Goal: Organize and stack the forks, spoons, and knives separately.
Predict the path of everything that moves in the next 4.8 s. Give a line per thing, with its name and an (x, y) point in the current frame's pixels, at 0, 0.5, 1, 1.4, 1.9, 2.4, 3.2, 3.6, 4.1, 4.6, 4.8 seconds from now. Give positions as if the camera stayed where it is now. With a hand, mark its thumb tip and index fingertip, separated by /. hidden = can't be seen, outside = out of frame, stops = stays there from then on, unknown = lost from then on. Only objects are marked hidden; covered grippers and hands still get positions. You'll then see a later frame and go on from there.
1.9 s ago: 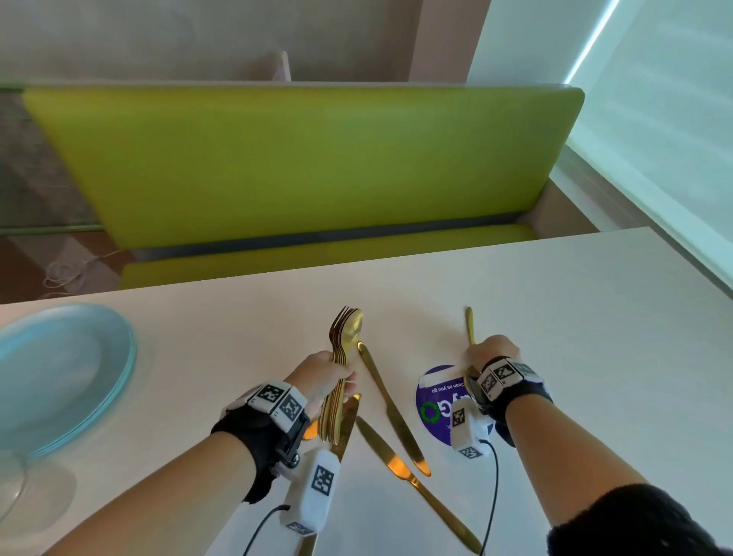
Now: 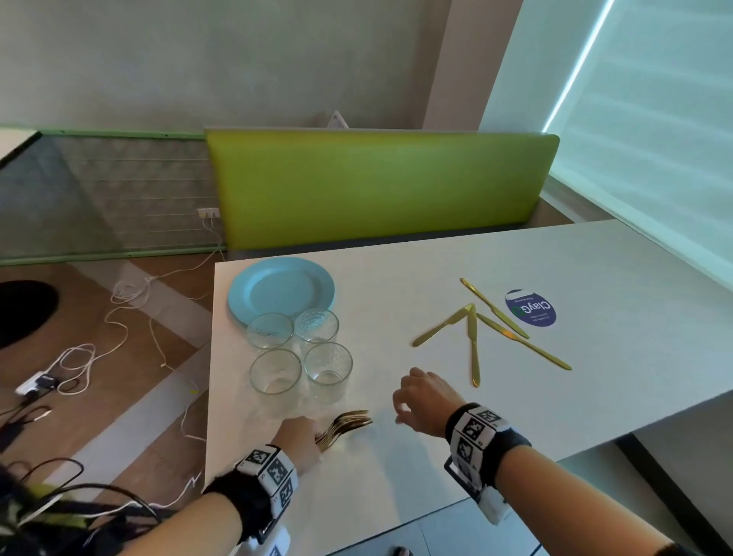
bunch of gold forks and spoons: (329, 436) (314, 444) (319, 436) hidden hidden hidden hidden hidden hidden hidden hidden
gold knife: (442, 326) (442, 326) (442, 326) (442, 326) (442, 326) (437, 327) (415, 303) (416, 301) (441, 306) stops
gold knife: (473, 344) (473, 344) (473, 344) (473, 344) (473, 344) (473, 344) (471, 345) (462, 325) (465, 292) stops
left hand: (320, 451)/(318, 438) (301, 461)/(295, 439) (315, 448)/(306, 412) (419, 383)/(405, 369) (442, 324)/(437, 326) (429, 326)/(427, 330) (427, 297)/(430, 304) (430, 294)/(437, 301) (455, 300)/(460, 300) (457, 310)/(465, 309) (456, 307)/(468, 305)
right hand: (392, 410)/(395, 403) (408, 411)/(410, 406) (424, 399)/(426, 395) (476, 379)/(479, 378) (522, 341)/(523, 342) (490, 332)/(492, 334) (470, 346)/(475, 344) (465, 341)/(473, 343) (465, 295)/(464, 307) (467, 303)/(462, 311) (489, 312)/(492, 321)

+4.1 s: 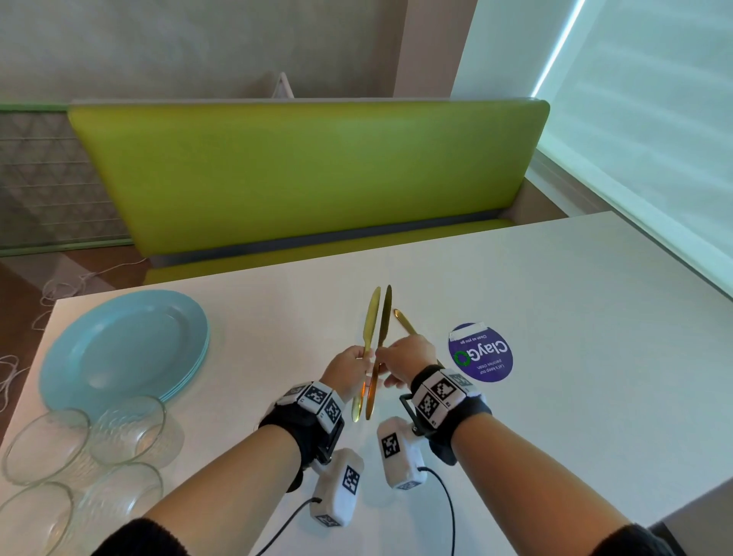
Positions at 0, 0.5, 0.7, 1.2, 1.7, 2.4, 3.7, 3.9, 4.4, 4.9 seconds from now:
gold knife: (366, 349) (373, 354) (374, 350) (382, 351) (373, 341) (377, 346) (336, 338) (328, 342) (300, 477) outside
gold knife: (379, 350) (378, 352) (381, 350) (391, 352) (379, 341) (382, 345) (342, 336) (332, 342) hidden hidden
gold knife: (451, 408) (451, 408) (451, 408) (458, 410) (442, 385) (385, 354) (345, 335) (334, 342) hidden hidden
gold knife: (408, 326) (408, 326) (408, 326) (408, 326) (408, 326) (408, 326) (418, 339) (416, 348) (336, 474) hidden
left hand: (367, 359)/(377, 355) (370, 372)/(382, 370) (370, 367)/(385, 366) (380, 366)/(397, 366) (378, 347)/(389, 352) (380, 347)/(391, 357) (343, 343)/(349, 345) (329, 352)/(336, 349) (288, 499)/(306, 513) outside
right hand: (381, 351)/(380, 367) (382, 364)/(377, 373) (416, 373)/(422, 381) (473, 409)/(477, 407) (434, 374)/(439, 380) (391, 345)/(384, 356) (420, 340)/(419, 337) (406, 345)/(394, 346) (314, 491)/(311, 494) outside

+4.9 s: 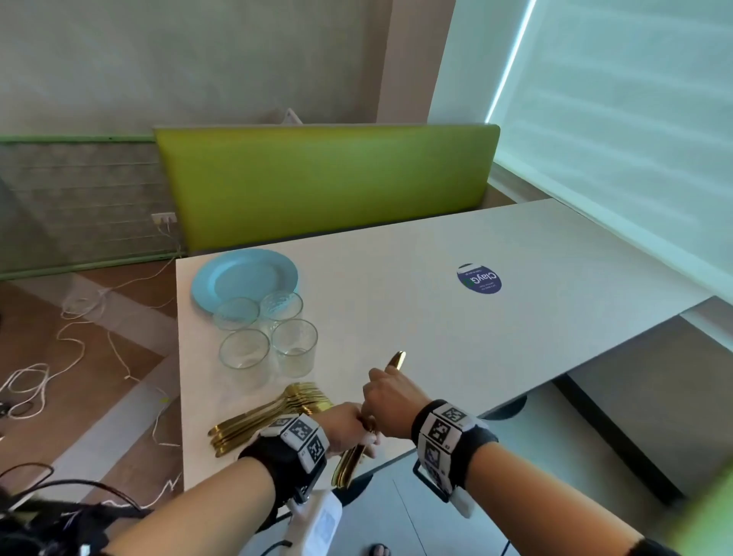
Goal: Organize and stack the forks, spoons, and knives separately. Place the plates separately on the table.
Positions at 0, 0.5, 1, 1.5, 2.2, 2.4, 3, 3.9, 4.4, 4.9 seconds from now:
gold knife: (369, 424) (332, 434) (314, 441) (302, 445) (316, 447) stops
light blue plate: (245, 280) (245, 280) (245, 280) (245, 280) (245, 280) (245, 280) (247, 288) (331, 196) (426, 248) (459, 330)
light blue plate: hidden hidden hidden hidden hidden hidden hidden hidden (357, 237) (333, 241)
left hand: (369, 441)/(379, 440) (316, 449)/(325, 443) (290, 449)/(304, 438) (262, 440)/(306, 408) (266, 272)/(266, 276) (234, 241)/(228, 246) (197, 302)/(198, 304) (271, 184)/(281, 190) (333, 223)/(336, 240) (288, 229)/(280, 240)
right hand: (365, 406)/(369, 409) (358, 430)/(356, 424) (378, 408)/(375, 407) (387, 399)/(383, 398) (359, 325)/(361, 326) (334, 290)/(339, 288) (285, 288)/(297, 277) (384, 209)/(390, 202) (483, 260)/(477, 255) (498, 355)/(494, 353)

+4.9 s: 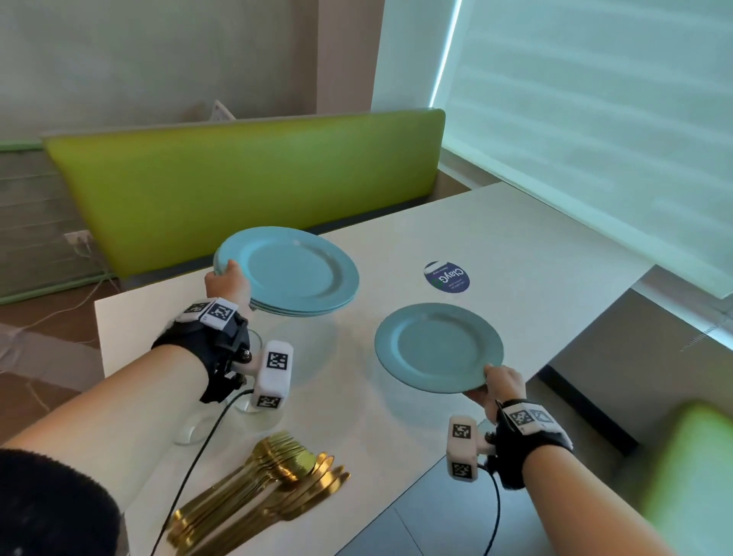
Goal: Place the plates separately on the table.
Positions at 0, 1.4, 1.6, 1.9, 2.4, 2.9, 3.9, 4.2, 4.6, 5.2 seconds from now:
light blue plate: (439, 346) (413, 378) stops
light blue plate: (287, 268) (402, 261) (429, 251) (469, 241) (512, 254) (531, 299) (524, 299) stops
light blue plate: hidden hidden hidden hidden (436, 253) (409, 247) (426, 252) (415, 248) (403, 255) (358, 275)
light blue plate: hidden hidden hidden hidden hidden hidden hidden (360, 236) (299, 244) (283, 246)
left hand: (231, 259)/(222, 271) (347, 239)/(349, 250) (381, 221)/(377, 235) (409, 211)/(407, 235) (419, 230)/(409, 242) (385, 228)/(370, 240) (396, 227)/(390, 239) (370, 221)/(368, 236) (260, 223)/(263, 248) (234, 230)/(239, 253)
right hand: (483, 370)/(478, 365) (464, 255)/(465, 271) (479, 265)/(488, 268) (514, 253)/(518, 258) (559, 262)/(551, 268) (560, 321)/(555, 322) (495, 242)/(495, 263) (463, 249)/(459, 253) (441, 255)/(437, 254) (385, 278)/(383, 283)

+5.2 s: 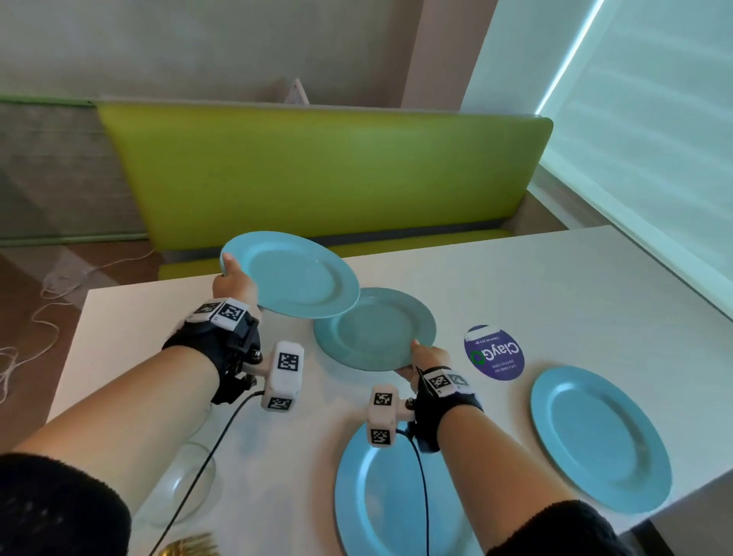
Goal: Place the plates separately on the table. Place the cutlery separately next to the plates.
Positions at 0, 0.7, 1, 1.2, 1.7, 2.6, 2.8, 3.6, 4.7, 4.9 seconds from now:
bunch of gold forks and spoons: (208, 546) (208, 546) (208, 546) (208, 546) (208, 546) (208, 546) (208, 546) (208, 546) (207, 511) (212, 504)
light blue plate: (374, 328) (347, 311) stops
light blue plate: (291, 274) (277, 267) (293, 271) (340, 278) (474, 288) (489, 290) stops
left hand: (223, 253)/(234, 276) (209, 243)/(218, 266) (229, 247)/(239, 271) (277, 247)/(291, 272) (382, 255)/(377, 273) (393, 289)/(385, 297) (394, 298)/(389, 304) (381, 416)/(379, 430) outside outside
right hand: (404, 346)/(400, 351) (357, 336)/(366, 338) (376, 324)/(380, 334) (406, 301)/(395, 309) (517, 316)/(509, 317) (510, 311)/(509, 321) (509, 304)/(513, 317) (508, 413)/(510, 401) outside outside

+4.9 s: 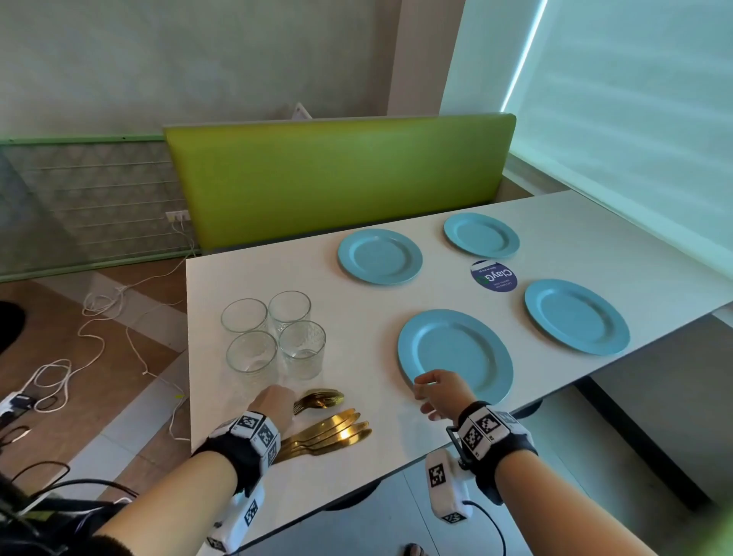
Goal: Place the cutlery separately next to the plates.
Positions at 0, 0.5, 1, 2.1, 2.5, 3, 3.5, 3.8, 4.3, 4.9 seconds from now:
bunch of gold forks and spoons: (300, 405) (397, 341) (466, 304) (443, 287) (442, 290) (463, 285) (524, 268) (542, 262) (531, 258) (532, 258)
gold spoon: hidden hidden hidden hidden hidden hidden hidden (557, 260) (604, 294) (597, 295)
left hand: (292, 409)/(287, 406) (405, 343)/(406, 344) (468, 312)/(472, 307) (442, 299)/(447, 293) (442, 301)/(449, 293) (459, 296)/(466, 287) (522, 279)/(530, 271) (539, 274)/(545, 265) (526, 272)/(533, 261) (529, 269)/(534, 261)
right hand: (417, 388)/(414, 386) (405, 334)/(398, 349) (468, 300)/(463, 307) (501, 332)/(497, 338) (500, 332)/(494, 337) (496, 302)/(498, 310) (522, 266)/(518, 268) (555, 259)/(557, 258) (601, 289)/(599, 293) (598, 297)/(594, 299)

